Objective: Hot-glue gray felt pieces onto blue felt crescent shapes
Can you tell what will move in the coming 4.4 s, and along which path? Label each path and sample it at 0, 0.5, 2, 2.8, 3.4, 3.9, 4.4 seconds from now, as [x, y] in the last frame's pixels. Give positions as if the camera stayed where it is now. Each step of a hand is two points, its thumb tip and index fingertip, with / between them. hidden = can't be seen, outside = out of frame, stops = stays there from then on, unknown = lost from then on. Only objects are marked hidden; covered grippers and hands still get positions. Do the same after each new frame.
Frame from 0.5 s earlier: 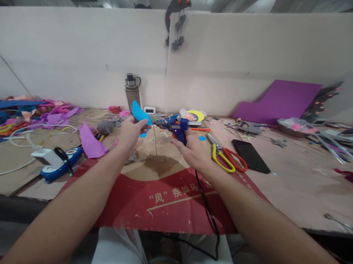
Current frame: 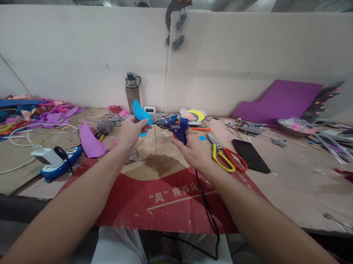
blue and gray felt crescent with yarn: [143, 115] [144, 114] [150, 116] [149, 115] [148, 115] [145, 114] [143, 113]
left hand: [149, 120]/[147, 120] [151, 121]/[148, 120] [156, 123]/[154, 121] [155, 123]/[153, 121] [155, 122]/[153, 121] [152, 120]/[149, 119] [150, 119]/[147, 118]

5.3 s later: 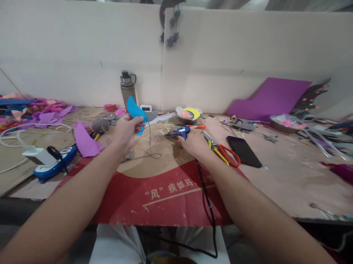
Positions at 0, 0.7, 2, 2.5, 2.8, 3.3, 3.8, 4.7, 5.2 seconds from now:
blue and gray felt crescent with yarn: [138, 112] [144, 119] [157, 129] [154, 129] [154, 128] [154, 127] [158, 129] [162, 128] [170, 121]
blue hot glue gun: [181, 132] hidden hidden hidden hidden hidden hidden hidden [187, 147]
left hand: [145, 117]/[140, 117] [152, 123]/[147, 123] [161, 136]/[160, 134] [155, 133]/[154, 131] [155, 133]/[153, 129] [155, 132]/[153, 129] [163, 135]/[161, 135] [166, 138]/[166, 134] [169, 130]/[168, 135]
right hand: [177, 136]/[184, 138] [164, 135]/[165, 134] [167, 131]/[168, 132] [169, 130]/[168, 131] [170, 130]/[170, 130] [167, 132]/[167, 132] [169, 131]/[168, 131] [170, 131]/[171, 133] [174, 124]/[175, 128]

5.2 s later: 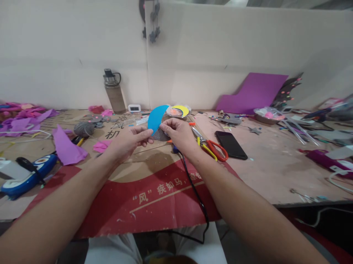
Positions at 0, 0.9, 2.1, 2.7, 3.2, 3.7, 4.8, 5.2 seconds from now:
blue and gray felt crescent with yarn: [156, 121] [154, 121] [160, 119] [151, 135] [143, 134] [144, 128] [149, 133] [149, 129]
left hand: [154, 131]/[155, 136] [152, 133]/[148, 137] [152, 130]/[150, 130] [147, 132]/[148, 132] [147, 126]/[146, 126] [150, 128]/[150, 131] [156, 137]/[152, 144] [153, 134]/[149, 141]
right hand: [160, 124]/[162, 129] [158, 126]/[159, 132] [163, 122]/[164, 128] [157, 136]/[155, 132] [151, 140]/[145, 127] [164, 119]/[160, 122] [159, 123]/[157, 131] [160, 121]/[156, 128]

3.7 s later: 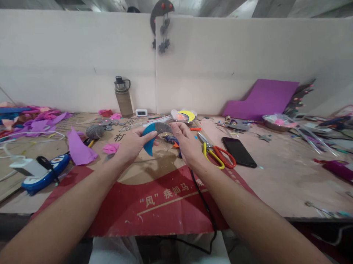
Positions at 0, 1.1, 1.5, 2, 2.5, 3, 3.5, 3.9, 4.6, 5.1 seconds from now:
blue and gray felt crescent with yarn: [153, 132] [158, 137] [158, 133] [153, 130] [132, 121] [151, 127] [131, 123] [145, 124] [146, 126] [154, 130]
left hand: [159, 132]/[158, 135] [164, 141]/[160, 147] [162, 138]/[157, 145] [159, 134]/[155, 139] [136, 121]/[134, 123] [157, 131]/[155, 135] [136, 122]/[133, 125] [152, 127]/[149, 131] [151, 128]/[149, 134] [158, 134]/[155, 140]
right hand: [173, 124]/[168, 127] [168, 128]/[165, 135] [169, 126]/[165, 133] [163, 135]/[168, 128] [161, 138]/[165, 143] [162, 134]/[162, 137] [178, 122]/[185, 141] [163, 133]/[165, 124] [182, 119]/[175, 129] [172, 128]/[176, 137]

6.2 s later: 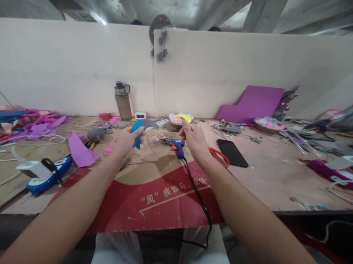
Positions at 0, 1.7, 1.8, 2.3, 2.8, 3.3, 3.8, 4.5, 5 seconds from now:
scissors with yellow and red handles: [217, 155] [204, 151] [205, 150] [201, 137] [172, 143] [170, 144] [169, 144] [170, 143] [182, 140]
left hand: [145, 127]/[143, 131] [149, 133]/[147, 137] [149, 133]/[147, 137] [146, 132]/[145, 136] [146, 131]/[144, 134] [146, 133]/[146, 136] [147, 134]/[146, 136] [147, 134]/[145, 135] [144, 133]/[143, 134]
right hand: [182, 121]/[179, 133] [209, 157]/[211, 155] [209, 156]/[211, 154] [203, 149]/[202, 130] [174, 144]/[172, 137] [174, 145]/[172, 139] [174, 146]/[172, 138] [176, 145]/[172, 138] [184, 142]/[180, 133]

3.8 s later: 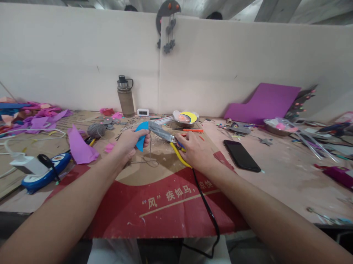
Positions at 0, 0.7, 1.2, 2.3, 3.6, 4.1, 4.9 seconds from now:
blue and gray felt crescent with yarn: [145, 128] [144, 128] [142, 126] [141, 121] [142, 125] [145, 127] [144, 128]
blue hot glue gun: [179, 145] [179, 145] [179, 145] [180, 144] [177, 126] [175, 130] [171, 134]
scissors with yellow and red handles: [174, 143] [175, 143] [188, 140] [209, 154] stops
left hand: [149, 132]/[148, 134] [149, 132]/[148, 133] [147, 130]/[145, 132] [147, 126]/[145, 128] [146, 130]/[144, 132] [149, 132]/[148, 133] [150, 133]/[149, 134]
right hand: [178, 145]/[176, 136] [181, 145]/[176, 137] [189, 141]/[185, 132] [180, 145]/[187, 145] [174, 139]/[174, 129] [173, 142]/[173, 130] [171, 146]/[171, 133]

